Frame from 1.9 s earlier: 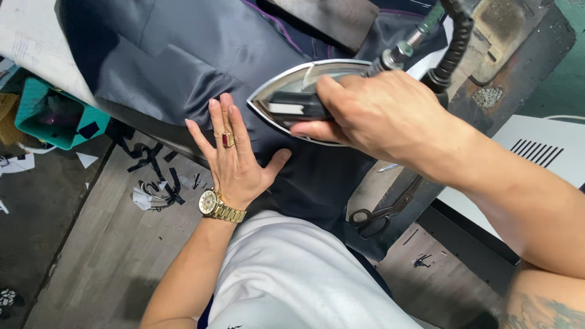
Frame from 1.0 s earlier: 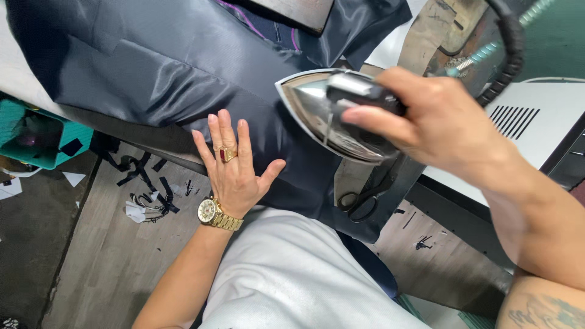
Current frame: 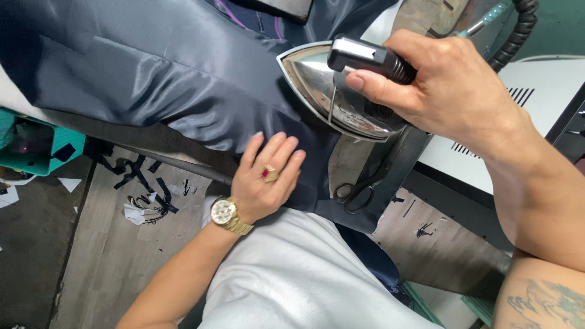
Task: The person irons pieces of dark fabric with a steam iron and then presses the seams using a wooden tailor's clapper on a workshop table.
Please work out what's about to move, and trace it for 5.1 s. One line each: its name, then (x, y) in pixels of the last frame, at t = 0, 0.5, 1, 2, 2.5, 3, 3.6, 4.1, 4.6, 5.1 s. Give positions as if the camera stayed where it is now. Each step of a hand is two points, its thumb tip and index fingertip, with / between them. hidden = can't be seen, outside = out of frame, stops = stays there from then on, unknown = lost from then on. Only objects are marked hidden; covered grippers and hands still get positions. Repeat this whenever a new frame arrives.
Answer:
steam iron with black handle: (353, 90) (335, 93) (341, 116) (311, 97) (348, 118) (434, 134) (318, 92) (330, 125) (446, 170) (406, 53)
dark navy jacket with satin lining: (187, 73) (188, 68) (191, 68) (168, 47) stops
dark wooden clapper block: hidden hidden hidden hidden hidden (193, 67) (217, 167) (239, 73) (314, 165) (275, 125)
left hand: (297, 167)/(301, 153) (283, 175)/(292, 165) (266, 171)/(273, 160) (226, 153)/(192, 124) unknown
right hand: (354, 81)/(399, 78) (326, 102)/(370, 90) (327, 160)/(365, 126) (304, 125)/(345, 96) (342, 158)/(393, 127) (479, 124)/(477, 147) (309, 117)/(333, 88) (317, 176)/(348, 136) (472, 197)/(467, 166) (441, 51)/(439, 18)

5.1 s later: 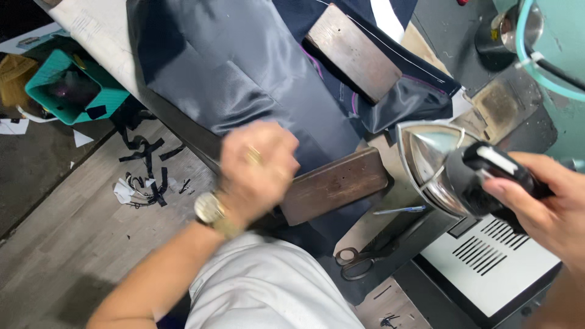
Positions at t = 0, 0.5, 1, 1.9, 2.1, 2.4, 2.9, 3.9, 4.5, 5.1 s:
steam iron with black handle: (462, 174) (400, 111) (325, 69) outside (448, 68) (476, 208) (351, 292) (199, 63) outside (123, 163)
dark navy jacket with satin lining: (270, 73) (259, 70) (249, 57) (276, 77) stops
dark wooden clapper block: (334, 186) (334, 186) (334, 186) (334, 186) (340, 179) (345, 179) outside outside outside (176, 41)
left hand: (302, 161)/(290, 162) (255, 117)/(236, 84) (258, 121)/(230, 87) (249, 147)/(235, 123) (327, 216)/(326, 181) (321, 185)/(339, 173) outside outside outside (146, 7)/(172, 20)
right hand: (493, 186)/(497, 160) (430, 110)/(445, 92) (337, 93)/(371, 74) (360, 3)/outside (447, 50)/(490, 50) (508, 208)/(501, 201) outside (198, 114)/(222, 138) (201, 22)/(226, 72) (81, 170)/(131, 196)

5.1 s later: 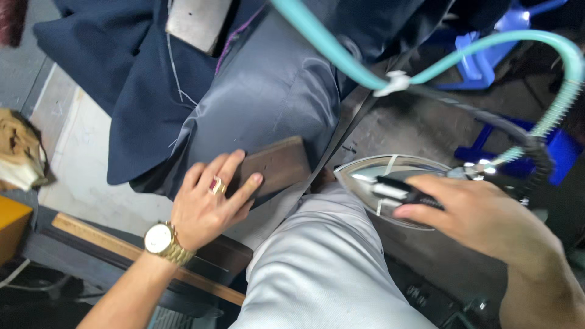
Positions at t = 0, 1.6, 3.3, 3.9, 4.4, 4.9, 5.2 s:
steam iron with black handle: (398, 190) outside outside stops
dark navy jacket with satin lining: (256, 82) (256, 82) (256, 82) (248, 52) (251, 64) (237, 52) (218, 60)
dark wooden clapper block: (265, 171) (239, 126) (204, 257) (203, 254) (195, 255) stops
dark wooden clapper block: (198, 20) (198, 20) (92, 216) (108, 206) stops
long padded pressing board: (328, 107) (328, 107) (328, 107) (328, 107) (328, 107) (328, 107) (308, 84)
left hand: (251, 194)/(261, 174) (280, 129)/(253, 133) unknown
right hand: (395, 216)/(404, 184) outside (106, 197)/(66, 210) (190, 187)/(158, 187) outside outside outside

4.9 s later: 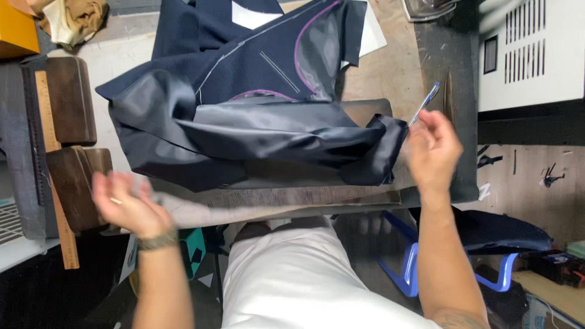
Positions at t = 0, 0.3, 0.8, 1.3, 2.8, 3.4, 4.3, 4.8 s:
dark navy jacket with satin lining: (256, 110) (249, 102) (233, 87) (233, 87) (259, 96) (245, 109) (239, 105) (241, 84)
long padded pressing board: (270, 164) (271, 168) (267, 154) (255, 276) hidden hidden hidden hidden
left hand: (125, 174)/(110, 166) (247, 189)/(246, 184) (254, 181)/(257, 174) (248, 287)/(253, 288) (237, 145)/(234, 128) (134, 118)/(106, 97) (188, 104)/(193, 94) (213, 77)/(207, 54)
right hand: (410, 125)/(423, 112) (371, 168)/(385, 151) (426, 121)/(437, 101) (357, 251)/(361, 266) (297, 115)/(303, 99) (231, 200)/(235, 190) unknown

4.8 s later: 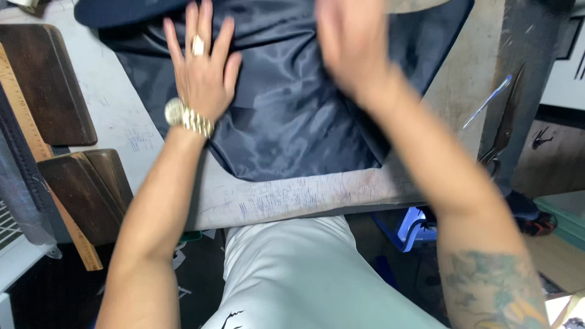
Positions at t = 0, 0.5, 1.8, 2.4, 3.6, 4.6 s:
dark navy jacket with satin lining: (279, 73) (286, 74) (295, 76) (295, 77) (302, 83) (280, 96)
dark wooden clapper block: (82, 198) (82, 198) (82, 198) (82, 198) (82, 198) (67, 198)
left hand: (240, 61)/(234, 30) (213, 134)/(185, 121) (171, 146)/(161, 143) (101, 182)/(103, 181) (204, 179)/(196, 170) (108, 203)/(63, 205)

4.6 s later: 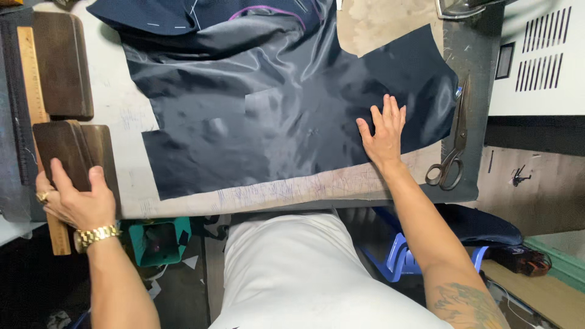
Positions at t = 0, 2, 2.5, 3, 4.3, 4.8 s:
steam iron with black handle: (464, 8) (421, 54) (218, 146) (152, 160) (279, 166) (227, 189)
dark wooden clapper block: (64, 160) (141, 137) (73, 117) (27, 112) (209, 153) (173, 158)
left hand: (102, 167)/(60, 159) (172, 149)/(142, 136) (98, 147)/(61, 119) (44, 145)/(4, 115) (222, 173)/(207, 157) (185, 177)/(169, 162)
right hand: (360, 120)/(371, 109) (468, 35)/(461, 43) (228, 140)/(253, 137) (130, 168)/(158, 160) (280, 178)/(292, 161) (224, 222)/(241, 198)

